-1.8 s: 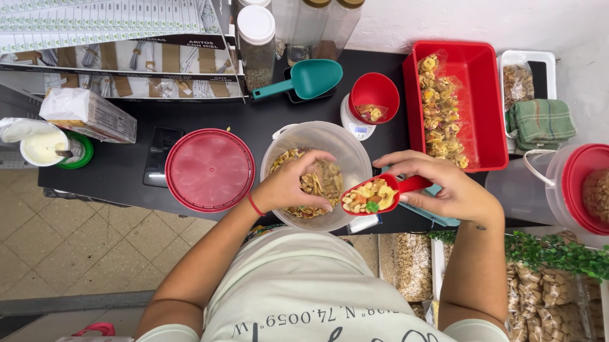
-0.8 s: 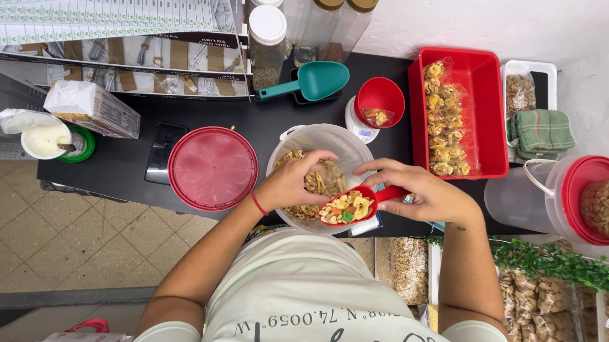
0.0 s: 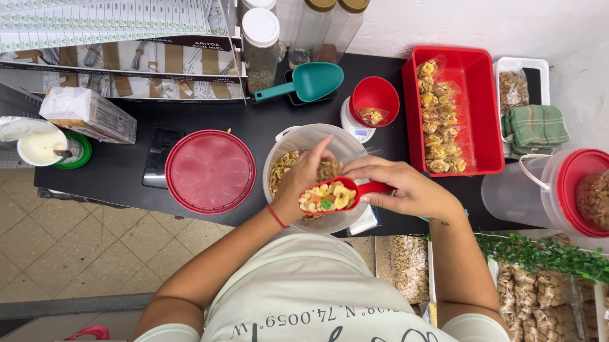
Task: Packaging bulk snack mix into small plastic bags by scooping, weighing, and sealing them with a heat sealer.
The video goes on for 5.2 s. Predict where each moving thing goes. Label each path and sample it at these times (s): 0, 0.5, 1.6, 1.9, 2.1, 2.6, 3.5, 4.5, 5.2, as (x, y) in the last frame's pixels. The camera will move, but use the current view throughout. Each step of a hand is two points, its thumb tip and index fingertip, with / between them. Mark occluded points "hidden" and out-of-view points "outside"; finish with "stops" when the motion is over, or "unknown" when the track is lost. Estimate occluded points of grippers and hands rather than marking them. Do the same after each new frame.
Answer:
small red scoop: (337, 195) (382, 176) (405, 153) (393, 167) (367, 173) (352, 141) (302, 189) (310, 189) (366, 169)
small clear bag of snack mix: (328, 169) (323, 170) (322, 172) (322, 172) (324, 175) (318, 165) (299, 147) (301, 147) (297, 151)
left hand: (340, 199)/(328, 137) (336, 181)/(331, 158) (334, 187)/(324, 159) (332, 187)/(323, 163) (331, 193)/(333, 165) (336, 186)/(326, 157) (314, 160)/(301, 133) (316, 161)/(302, 133) (311, 164)/(300, 136)
right hand: (359, 199)/(341, 179) (403, 186)/(393, 160) (426, 168)/(420, 146) (417, 180)/(409, 157) (392, 176)/(388, 166) (391, 154)/(383, 149) (313, 170)/(314, 172) (320, 191)/(318, 184) (385, 181)/(379, 160)

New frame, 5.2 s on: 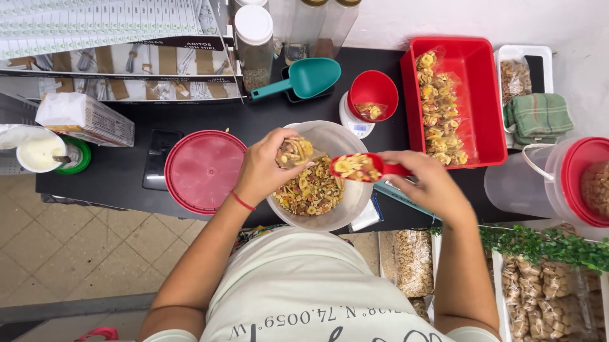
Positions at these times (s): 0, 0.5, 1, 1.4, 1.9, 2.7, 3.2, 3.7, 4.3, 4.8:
small red scoop: (364, 167) (359, 154) (349, 144) (363, 143) (359, 145) (349, 170) (366, 140) (368, 136) (373, 136) (438, 119)
small clear bag of snack mix: (294, 152) (306, 157) (304, 156) (305, 153) (307, 158) (288, 127) (333, 148) (345, 159) (349, 158) (325, 133)
left hand: (309, 164)/(297, 136) (308, 166)/(305, 143) (307, 170)/(302, 142) (313, 167)/(299, 143) (316, 170)/(305, 145) (297, 161)/(302, 114) (346, 168)/(332, 128) (364, 186)/(355, 137) (364, 191)/(360, 122) (341, 160)/(326, 107)
right hand: (384, 179)/(378, 158) (386, 161)/(382, 143) (378, 147)/(373, 131) (394, 152)/(386, 131) (387, 151)/(382, 131) (375, 175)/(366, 171) (345, 162)/(336, 145) (348, 174)/(339, 156) (355, 167)/(343, 163) (423, 135)/(421, 128)

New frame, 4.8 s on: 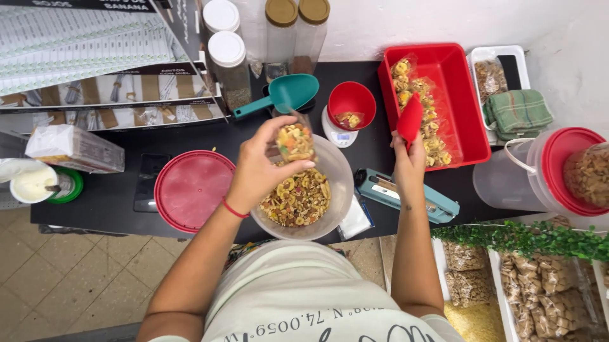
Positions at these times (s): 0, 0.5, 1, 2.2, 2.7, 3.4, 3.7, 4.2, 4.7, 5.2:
small red scoop: (410, 121) (346, 117) (398, 70) (454, 42) (437, 47) (447, 31) (467, 19) (468, 134) (319, 170) (289, 166)
small clear bag of snack mix: (295, 142) (298, 124) (349, 74) (353, 118) stops
small clear bag of snack mix: (349, 120) (367, 102) (383, 86) (443, 64) (423, 64) stops
left hand: (313, 166)/(294, 117) (314, 144)/(298, 101) (356, 95)/(354, 60) (349, 129)/(360, 109) (349, 128)/(363, 105) (350, 115)/(359, 68) (329, 128)/(331, 90) (283, 154)/(277, 136) (255, 151)/(261, 135) (253, 153)/(259, 136)
right hand: (398, 137)/(395, 130) (361, 130)/(360, 119) (398, 82)/(400, 77) (459, 57)/(464, 54) (430, 67)/(430, 63) (432, 53)/(435, 44) (455, 35)/(454, 35) (440, 148)/(440, 140) (341, 175)/(333, 166) (306, 163)/(305, 166)

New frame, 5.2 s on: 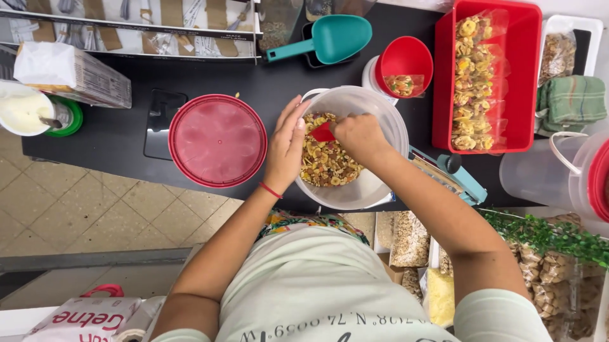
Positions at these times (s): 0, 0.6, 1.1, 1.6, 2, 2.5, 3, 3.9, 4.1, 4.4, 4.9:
small red scoop: (324, 132) (312, 149) (317, 156) (319, 157) (346, 168) (412, 152) (459, 119) (439, 86) (455, 91) (509, 108) (459, 135)
small clear bag of snack mix: (402, 85) (402, 85) (402, 85) (402, 85) (402, 85) (402, 85) (402, 91) (398, 92) (400, 94) (414, 82) (409, 84)
left hand: (301, 121)/(309, 99) (303, 117)/(312, 95) (302, 118)/(311, 97) (303, 119)/(312, 98) (305, 119)/(313, 98) (329, 110)/(334, 89) (397, 91)/(407, 85) (400, 83)/(400, 86) (400, 85)/(401, 87) (424, 69)/(426, 64) (316, 109)/(324, 88)
right hand: (344, 131)/(341, 134) (331, 148)/(328, 148) (331, 154)/(329, 154) (335, 146)/(319, 147) (363, 172)/(351, 152) (423, 169)/(428, 152) (463, 140)/(471, 133) (459, 94)/(457, 97) (476, 105)/(475, 105) (515, 133)/(527, 125) (465, 159)/(483, 147)

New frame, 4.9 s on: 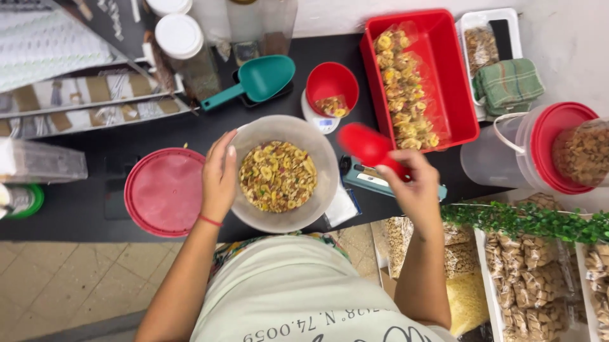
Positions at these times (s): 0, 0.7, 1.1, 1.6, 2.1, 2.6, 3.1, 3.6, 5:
small red scoop: (367, 146) (262, 180) (266, 185) (271, 192) (336, 158) (356, 112) (363, 114) (356, 139) (355, 115)
right hand: (378, 168)/(391, 153) (279, 169)/(276, 173) (279, 180)/(278, 178) (286, 181)/(273, 180) (351, 174)/(347, 151) (367, 128)/(373, 114) (374, 131)/(380, 115) (367, 158)/(371, 138) (364, 131)/(371, 125)

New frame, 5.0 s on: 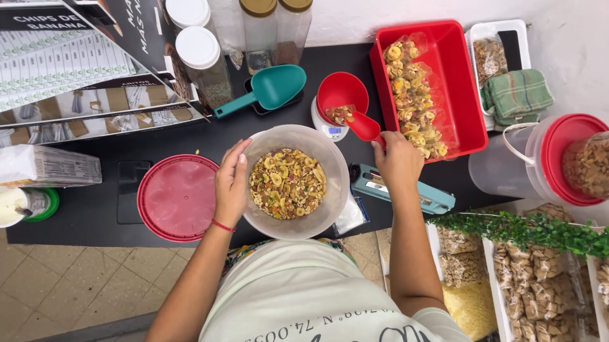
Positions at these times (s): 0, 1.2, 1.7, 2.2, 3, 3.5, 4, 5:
small red scoop: (365, 127) (402, 143) (338, 103) (361, 97) (368, 266) (387, 318) (509, 179) (485, 135)
small clear bag of snack mix: (340, 115) (340, 115) (342, 119) (337, 117) (324, 221) (347, 247) (482, 183) (463, 143)
left hand: (241, 157)/(249, 140) (242, 157)/(251, 140) (242, 159)/(251, 141) (306, 177)/(279, 124) (339, 248)/(338, 208) (340, 266)/(342, 235) (322, 215)/(326, 200) (312, 198)/(305, 183)
right hand: (374, 144)/(381, 138) (395, 144)/(400, 146) (354, 116)/(357, 116) (348, 115)/(354, 119) (344, 234)/(343, 227) (367, 265)/(370, 272) (522, 188)/(529, 191) (476, 148)/(481, 139)

